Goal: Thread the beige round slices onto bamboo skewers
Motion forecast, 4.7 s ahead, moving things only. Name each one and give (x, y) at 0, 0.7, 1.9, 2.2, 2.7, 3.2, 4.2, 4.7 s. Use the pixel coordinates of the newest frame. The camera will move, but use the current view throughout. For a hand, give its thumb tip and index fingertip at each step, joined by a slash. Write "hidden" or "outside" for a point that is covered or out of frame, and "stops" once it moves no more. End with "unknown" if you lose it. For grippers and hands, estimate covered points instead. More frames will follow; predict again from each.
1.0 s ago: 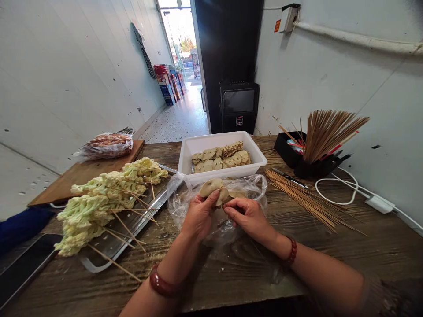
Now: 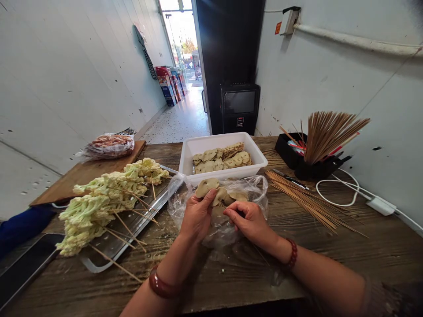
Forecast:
beige round slice: (207, 187) (206, 190) (213, 193) (215, 192) (215, 193) (212, 191) stops
left hand: (218, 190)/(215, 188) (212, 187)/(214, 190) (219, 190)/(222, 196) (208, 185)/(213, 182) (211, 186)/(216, 189) (218, 190)/(217, 191) (220, 194)/(215, 183) (221, 193)/(214, 182)

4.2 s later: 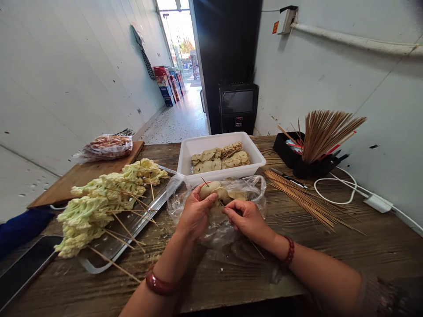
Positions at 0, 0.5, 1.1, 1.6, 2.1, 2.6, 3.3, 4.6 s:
bamboo skewer with beige slices: (222, 204) (222, 204) (223, 204) (224, 202) (237, 188) (233, 193) (237, 190) (222, 209)
beige round slice: (210, 190) (210, 190) (215, 193) (217, 193) (226, 173) (222, 183) (226, 177) (214, 206)
beige round slice: hidden hidden hidden hidden hidden hidden (211, 190) (193, 181)
left hand: (219, 194)/(214, 183) (219, 193)/(212, 182) (213, 187)/(217, 187) (210, 186)/(215, 187) (213, 192)/(214, 192) (224, 214)/(227, 207) (207, 189)/(202, 189) (197, 185)/(193, 179)
right hand: (224, 210)/(225, 217) (225, 208)/(225, 216) (225, 208)/(225, 216) (229, 207)/(224, 210) (241, 190)/(236, 194) (236, 196)/(234, 201) (239, 190)/(236, 196) (227, 212)/(223, 218)

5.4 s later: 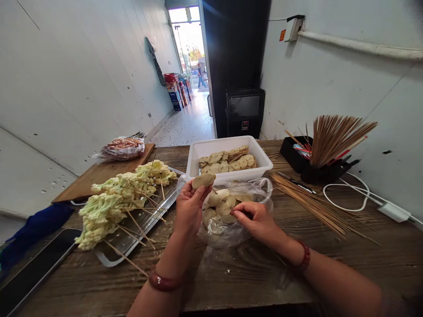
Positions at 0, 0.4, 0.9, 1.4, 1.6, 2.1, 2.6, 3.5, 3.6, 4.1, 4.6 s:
beige round slice: (204, 180) (205, 182) (204, 182) (202, 182) (204, 182) (204, 183) (208, 183) (207, 185) (207, 185) (209, 185) (212, 186)
left hand: (207, 185)/(202, 179) (209, 186)/(205, 179) (208, 186)/(203, 179) (205, 185)/(200, 179) (206, 185)/(202, 180) (208, 184)/(203, 180) (212, 186)/(208, 181) (212, 186)/(206, 183) (212, 187)/(206, 184) (214, 187)/(208, 183) (218, 188)/(211, 184)

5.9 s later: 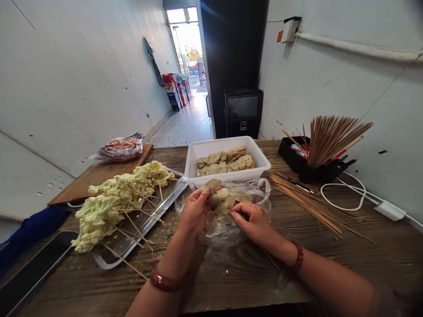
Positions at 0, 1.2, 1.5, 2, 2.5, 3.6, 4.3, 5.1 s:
beige round slice: (221, 205) (221, 205) (220, 206) (218, 200) (217, 198) stops
left hand: (213, 188)/(216, 186) (215, 189)/(216, 187) (216, 190)/(217, 187) (212, 188)/(212, 185) (208, 187)/(208, 185) (204, 188)/(206, 187) (203, 187)/(203, 189) (206, 186)/(206, 188)
right hand: (232, 213)/(230, 218) (232, 212)/(230, 219) (232, 213)/(228, 218) (232, 214)/(222, 212) stops

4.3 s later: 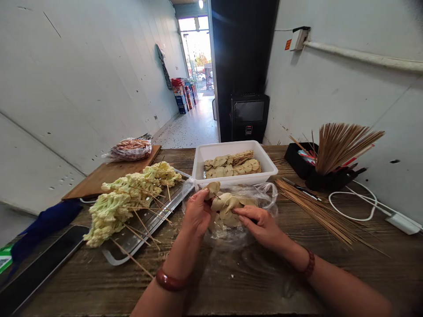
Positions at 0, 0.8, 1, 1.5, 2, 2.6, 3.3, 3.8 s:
left hand: (212, 189)/(211, 190) (215, 187)/(214, 189) (213, 187)/(214, 187) (216, 189)/(216, 188) (219, 190)/(219, 190) (221, 188)/(226, 186) stops
right hand: (240, 217)/(229, 213) (239, 215)/(229, 213) (239, 215)/(229, 213) (238, 216)/(231, 217) (238, 216)/(233, 219) (239, 212)/(235, 216) (235, 218)/(235, 224) (236, 217)/(237, 227)

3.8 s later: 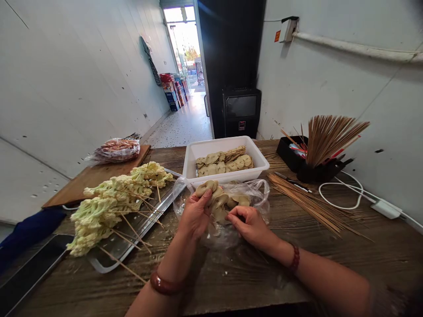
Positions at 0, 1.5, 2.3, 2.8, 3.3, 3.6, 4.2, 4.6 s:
bamboo skewer with beige slices: (225, 211) (226, 208) (227, 206) (225, 212) (226, 209) (242, 187) (238, 192) (237, 191)
beige round slice: (219, 199) (221, 196) (221, 196) (215, 201) (218, 197) (238, 173) (231, 181) (230, 180)
beige round slice: (207, 188) (209, 184) (210, 182) (207, 190) (211, 188) (232, 162) (223, 170) (222, 170)
left hand: (214, 189)/(214, 185) (222, 193)/(223, 192) (221, 192)/(225, 193) (208, 186)/(211, 186) (209, 186)/(212, 184) (209, 187)/(211, 188) (224, 214)/(229, 213) (223, 205)/(221, 205)
right hand: (228, 215)/(229, 225) (229, 211)/(230, 222) (230, 209)/(230, 220) (227, 216)/(229, 227) (229, 212)/(230, 220) (246, 191)/(241, 194) (242, 194)/(239, 200) (243, 194)/(239, 199)

